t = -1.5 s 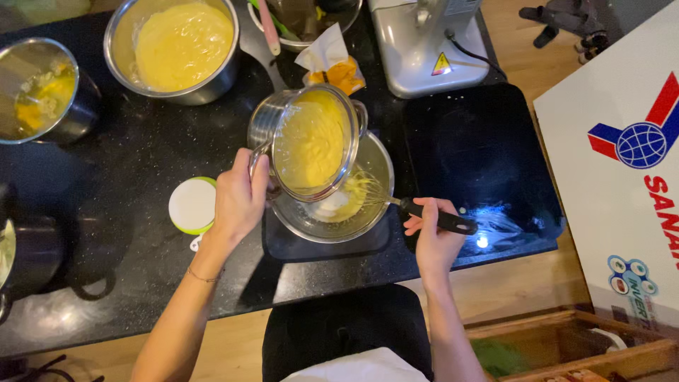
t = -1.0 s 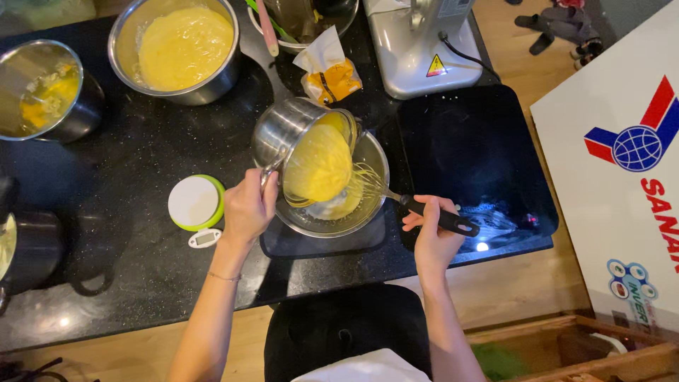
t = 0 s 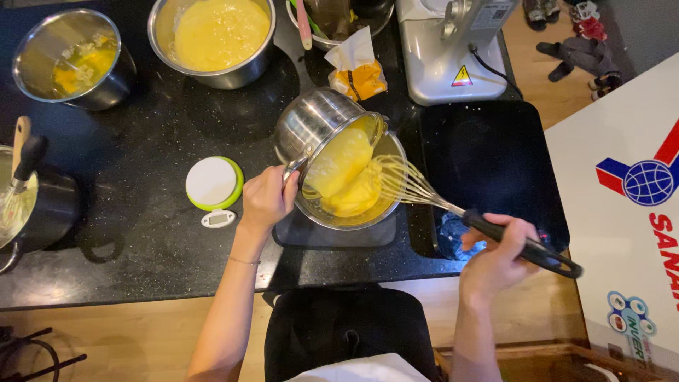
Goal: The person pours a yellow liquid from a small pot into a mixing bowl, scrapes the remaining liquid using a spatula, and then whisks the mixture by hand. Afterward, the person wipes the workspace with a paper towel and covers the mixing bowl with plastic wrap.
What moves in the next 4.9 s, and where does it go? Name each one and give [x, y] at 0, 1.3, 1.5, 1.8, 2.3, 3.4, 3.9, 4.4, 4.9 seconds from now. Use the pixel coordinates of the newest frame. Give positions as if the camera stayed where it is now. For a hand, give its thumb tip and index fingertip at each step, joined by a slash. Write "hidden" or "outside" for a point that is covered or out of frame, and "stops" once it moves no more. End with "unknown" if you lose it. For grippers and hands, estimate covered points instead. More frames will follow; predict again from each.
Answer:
small steel pot with two handles: [329, 143] [345, 133] [346, 127] [344, 127] [323, 160] [305, 161] [336, 165] [331, 135] [359, 143]
wire whisk with black handle: [465, 214] [414, 130] [414, 124] [411, 123] [366, 181] [376, 222] [403, 218] [412, 188] [412, 188]
spatula with pink handle: [302, 20] [302, 20] [302, 20] [302, 20] [302, 20] [302, 20] [302, 20] [302, 20] outside
left hand: [294, 172]/[285, 171] [292, 125]/[289, 129] [284, 107]/[286, 116] [288, 104]/[287, 113] [305, 150]/[276, 170] [307, 219]/[280, 229] [332, 230]/[302, 232] [316, 169]/[299, 185] [344, 189]/[333, 174]
right hand: [517, 222]/[493, 222] [439, 110]/[409, 106] [434, 105]/[408, 103] [431, 105]/[408, 102] [387, 194]/[384, 187] [409, 233]/[396, 228] [436, 222]/[423, 220] [474, 70]/[464, 67] [344, 19]/outside

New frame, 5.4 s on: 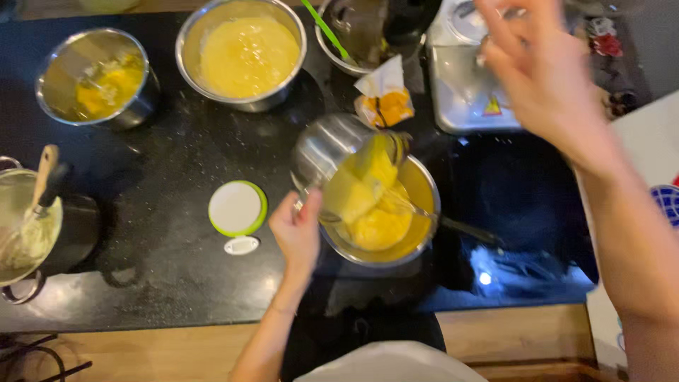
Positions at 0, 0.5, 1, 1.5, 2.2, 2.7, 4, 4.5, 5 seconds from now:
small steel pot with two handles: [345, 167] [332, 207] [331, 200] [355, 229] [337, 211] [365, 213] [359, 213] [374, 191] [351, 164]
spatula with pink handle: [388, 68] [469, 327] [411, 349] outside [435, 364] outside [538, 360] [433, 284] [445, 308]
left hand: [316, 191]/[313, 209] [305, 225]/[300, 249] [309, 238]/[298, 254] [314, 231]/[299, 259] [311, 230]/[299, 257] [331, 227]/[310, 249] [323, 214]/[306, 238] [323, 225]/[307, 248] [291, 179]/[291, 209]
right hand: [506, 58]/[514, 23] [455, 249]/[459, 227] [417, 289]/[417, 265] [400, 323]/[395, 308] [419, 287]/[425, 273] [425, 267]/[430, 262] [456, 249]/[471, 252] [414, 262]/[416, 266] [425, 295]/[439, 297]

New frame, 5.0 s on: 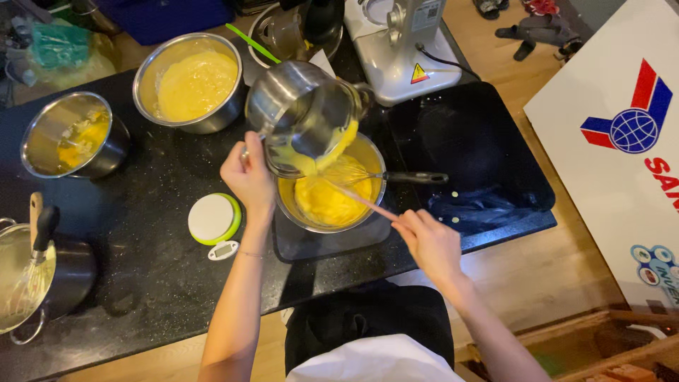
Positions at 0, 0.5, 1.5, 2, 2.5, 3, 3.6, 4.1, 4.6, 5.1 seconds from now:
small steel pot with two handles: [303, 118] [296, 119] [306, 118] [310, 113] [311, 108] [300, 110] [296, 117] [290, 101] [296, 95] [317, 131]
spatula with pink handle: [366, 203] [371, 209] [395, 191] [381, 185] [337, 183] [378, 205] [373, 204] [375, 172] [369, 222] [376, 161]
left hand: [254, 136]/[261, 162] [252, 132]/[253, 164] [287, 151]/[277, 165] [277, 138]/[275, 168] [270, 143]/[273, 175] [249, 134]/[258, 166] [245, 133]/[253, 166] [239, 133]/[251, 165] [236, 124]/[252, 155] [247, 120]/[260, 148]
right hand: [394, 226]/[407, 226] [401, 234]/[410, 233] [416, 210]/[420, 205] [414, 208]/[416, 198] [363, 201]/[356, 192] [402, 233]/[402, 222] [422, 229]/[421, 216] [411, 195]/[407, 176] [402, 245]/[397, 229] [433, 191]/[428, 176]

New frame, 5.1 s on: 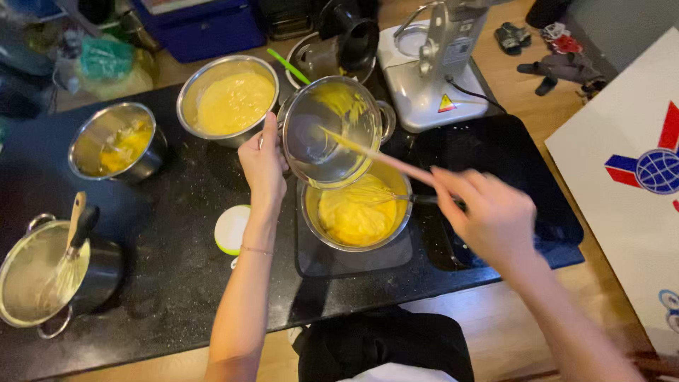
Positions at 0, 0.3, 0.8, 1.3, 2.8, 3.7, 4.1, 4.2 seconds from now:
small steel pot with two handles: [332, 132] [337, 145] [342, 120] [331, 109] [317, 86] [303, 81] [317, 85] [320, 84]
spatula with pink handle: [390, 160] [337, 138] [396, 137] [381, 96] [341, 181] [407, 168] [374, 171] [370, 179]
left hand: [267, 115]/[276, 144] [292, 106]/[293, 138] [308, 86]/[304, 117] [314, 93]/[313, 108] [239, 98]/[262, 120] [244, 95]/[266, 129] [279, 109]/[285, 144] [273, 105]/[283, 141]
right hand: [442, 190]/[439, 176] [365, 147]/[331, 131] [427, 151]/[425, 141] [432, 116]/[423, 97] [381, 210]/[360, 217] [448, 219]/[447, 193] [416, 204]/[409, 193] [416, 212]/[406, 203]

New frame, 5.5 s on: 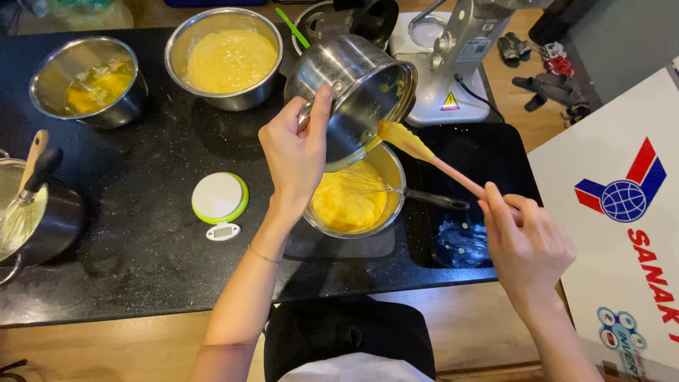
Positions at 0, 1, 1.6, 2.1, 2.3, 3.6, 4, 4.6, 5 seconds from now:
small steel pot with two handles: [350, 101] [354, 82] [310, 72] [336, 114] [351, 120] [398, 66] [368, 79] [292, 81] [129, 100]
spatula with pink handle: [446, 169] [394, 200] [391, 218] [461, 201] [410, 162] [409, 149] [443, 206] [343, 200] [342, 193]
left hand: [325, 93]/[318, 124] [263, 110]/[311, 134] [251, 70]/[274, 115] [253, 76]/[266, 110] [287, 55]/[292, 88] [331, 47]/[349, 87] [319, 56]/[332, 99] [212, 96]/[242, 134] [42, 130]/[84, 137]
right hand: [484, 204]/[491, 189] [433, 243]/[438, 226] [419, 252]/[426, 243] [497, 261]/[509, 239] [478, 198]/[479, 166] [434, 202]/[440, 172] [488, 236]/[484, 205] [382, 236]/[361, 228] [336, 217]/[341, 207]

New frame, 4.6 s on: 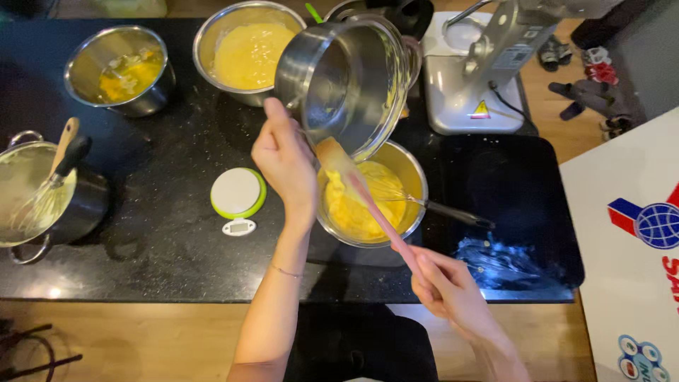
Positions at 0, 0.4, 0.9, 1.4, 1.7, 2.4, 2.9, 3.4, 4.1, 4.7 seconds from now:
small steel pot with two handles: [342, 90] [172, 95] [184, 137] [193, 139] stops
wire whisk with black handle: [426, 204] [426, 204] [426, 204] [426, 204] [422, 167] [426, 168] [452, 168] [397, 145] [437, 151] [449, 141]
spatula with pink handle: [373, 209] [371, 201] [198, 157] [213, 156] stops
left hand: [271, 107]/[295, 146] [92, 122]/[129, 130] [130, 166]/[151, 172] [161, 230]/[167, 229] [342, 189]/[341, 181] [351, 181]/[347, 168] [352, 180]/[348, 167] [360, 176]/[357, 162] stops
right hand: [423, 257]/[400, 246] [371, 229]/[376, 219] [196, 171]/[177, 139] [450, 203]/[468, 213] [467, 144]/[450, 169] [478, 136]/[473, 164] [487, 128]/[485, 155] [377, 122]/[382, 142] [479, 120]/[475, 144] [474, 102]/[470, 125]

